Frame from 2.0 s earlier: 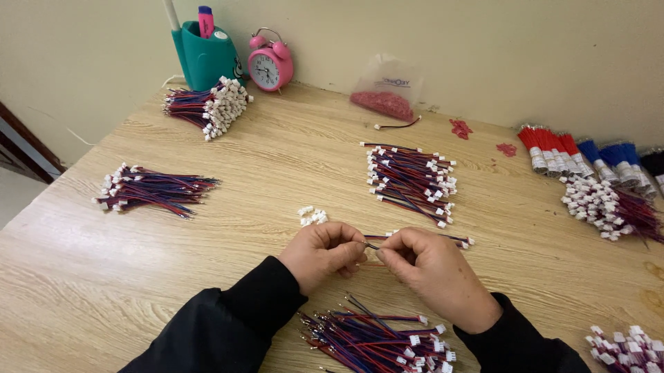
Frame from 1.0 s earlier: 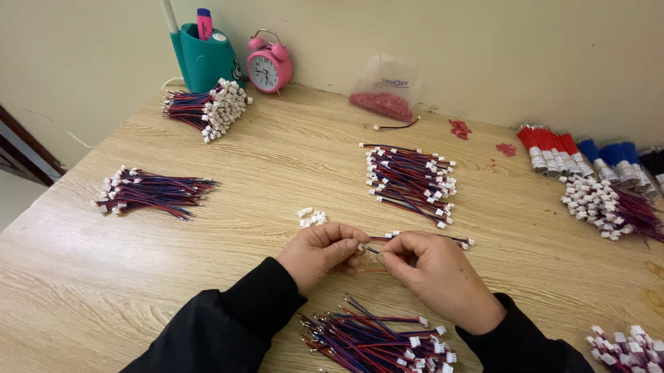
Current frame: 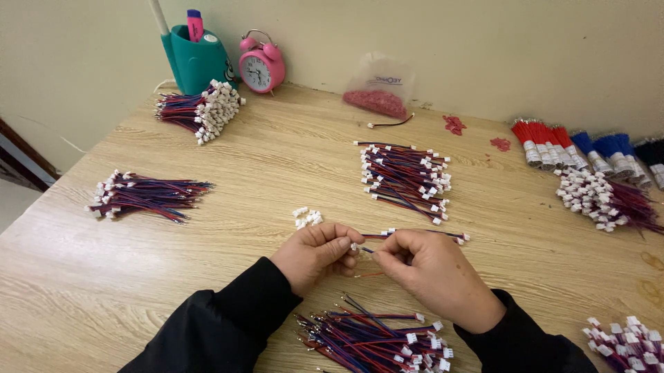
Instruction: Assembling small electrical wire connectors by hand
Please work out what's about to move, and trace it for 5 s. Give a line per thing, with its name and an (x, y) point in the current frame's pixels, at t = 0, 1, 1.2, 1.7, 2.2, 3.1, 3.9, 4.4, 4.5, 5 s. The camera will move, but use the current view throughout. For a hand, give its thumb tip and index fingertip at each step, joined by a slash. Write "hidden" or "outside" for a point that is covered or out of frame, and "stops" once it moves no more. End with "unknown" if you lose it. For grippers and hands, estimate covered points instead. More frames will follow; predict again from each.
left hand: (348, 242)/(358, 241) (354, 244)/(364, 245) (355, 245)/(364, 246) (354, 244)/(362, 244) (354, 244)/(363, 243) (355, 241)/(359, 231) (357, 243)/(360, 239) stops
right hand: (381, 257)/(385, 270) (380, 259)/(388, 270) (378, 260)/(388, 271) (380, 257)/(386, 268) (379, 256)/(387, 269) (377, 249)/(376, 258) stops

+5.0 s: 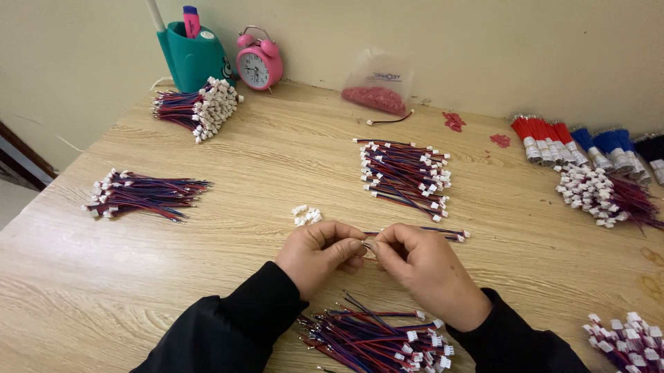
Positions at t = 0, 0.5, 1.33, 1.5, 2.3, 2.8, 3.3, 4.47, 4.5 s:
red, blue and black wire set: (370, 246) (370, 241) (368, 234) (367, 234) (371, 234) (370, 235) (368, 235) (402, 228) (402, 228)
small white connector housing: (363, 242) (361, 239) (357, 232) (356, 233) (356, 234) (358, 236) (359, 236) (384, 207) (384, 207)
left hand: (360, 243)/(363, 239) (357, 238)/(361, 235) (353, 233)/(356, 229) (351, 233)/(354, 229) (351, 233)/(350, 220) (353, 237)/(353, 223) (356, 237)/(355, 222) (377, 278)/(381, 259) (376, 275)/(380, 256)
right hand: (376, 248)/(374, 258) (370, 246)/(368, 255) (366, 245)/(362, 233) (365, 253)/(363, 248) (374, 243)/(379, 247) (371, 243)/(378, 249) (369, 242)/(378, 250) (421, 295)/(428, 297) (422, 294)/(430, 296)

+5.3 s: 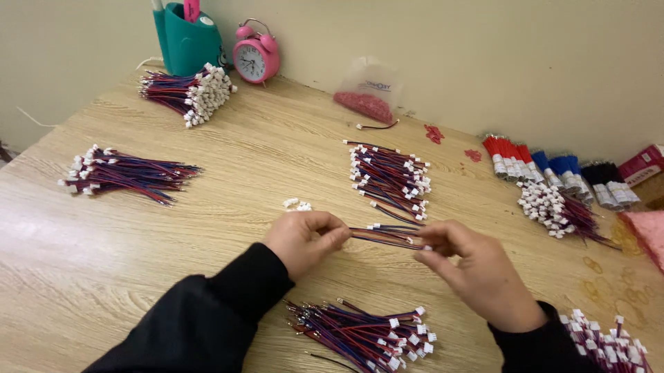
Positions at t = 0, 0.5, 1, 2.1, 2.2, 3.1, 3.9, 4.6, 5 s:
red, blue and black wire set: (382, 237) (355, 230) (356, 228) (362, 225) (362, 227) (357, 242) (355, 243) (361, 231) (360, 229)
left hand: (348, 234)/(346, 238) (352, 233)/(347, 239) (345, 227)/(345, 227) (339, 217)/(339, 221) (342, 219)/(343, 224) (289, 208)/(289, 206) (306, 226)/(306, 217) (333, 219)/(338, 209) (335, 224)/(341, 216)
right hand: (417, 258)/(418, 238) (359, 235)/(365, 248) (366, 230)/(366, 239) (370, 218)/(369, 228) (367, 222)/(368, 229) (355, 240)/(362, 253) (354, 242)/(356, 252) (364, 233)/(365, 243) (364, 232)/(365, 241)

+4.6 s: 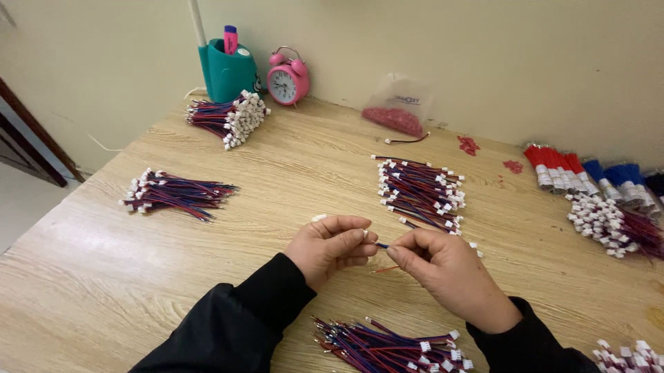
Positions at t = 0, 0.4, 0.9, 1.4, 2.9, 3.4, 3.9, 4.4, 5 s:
small white connector housing: (365, 234) (368, 239) (371, 241) (374, 245) (373, 247) (374, 249) (375, 248) (376, 250) (367, 245)
left hand: (361, 235)/(366, 225) (363, 241)/(368, 232) (365, 244)/(371, 235) (368, 246)/(373, 237) (367, 248)/(374, 242) (368, 249)/(373, 242) (370, 249)/(375, 242) (373, 252)/(377, 245) (362, 238)/(364, 232)

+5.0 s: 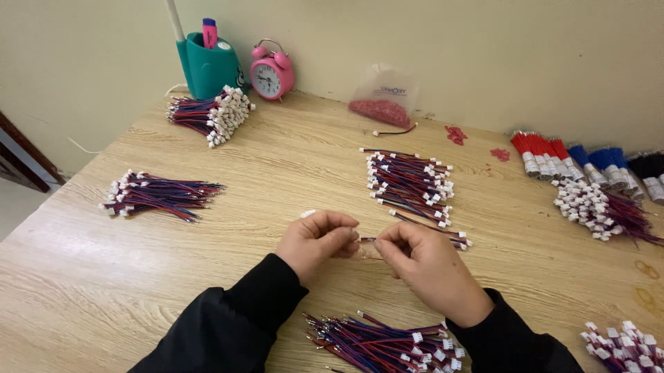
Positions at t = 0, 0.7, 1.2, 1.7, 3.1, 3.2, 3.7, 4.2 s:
left hand: (352, 232)/(353, 225) (365, 240)/(363, 243) (364, 240)/(365, 244) (363, 238)/(361, 242) (356, 236)/(362, 232) stops

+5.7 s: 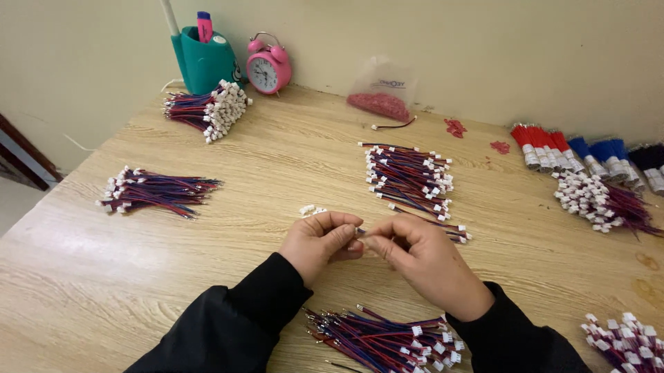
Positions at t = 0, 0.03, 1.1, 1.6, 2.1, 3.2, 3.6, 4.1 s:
red, blue and black wire set: (366, 233) (365, 233) (371, 234) (368, 234) (393, 235) (385, 236) stops
small white connector housing: (357, 230) (356, 230) (360, 233) (364, 235) (370, 225) stops
red, blue and black wire set: hidden hidden hidden hidden hidden (401, 285) (406, 262) (390, 260)
left hand: (351, 230)/(357, 223) (351, 229)/(357, 223) (354, 232)/(359, 227) (360, 235)/(363, 231) (358, 231)/(358, 208) (386, 262)/(394, 254) (387, 264)/(391, 266) (389, 262)/(391, 268)
right hand: (370, 239)/(368, 245) (369, 242)/(365, 246) (377, 240)/(380, 244) (374, 241)/(376, 250) (397, 233)/(400, 225) (425, 279)/(422, 287) (422, 252)/(416, 257) (393, 254)/(384, 239)

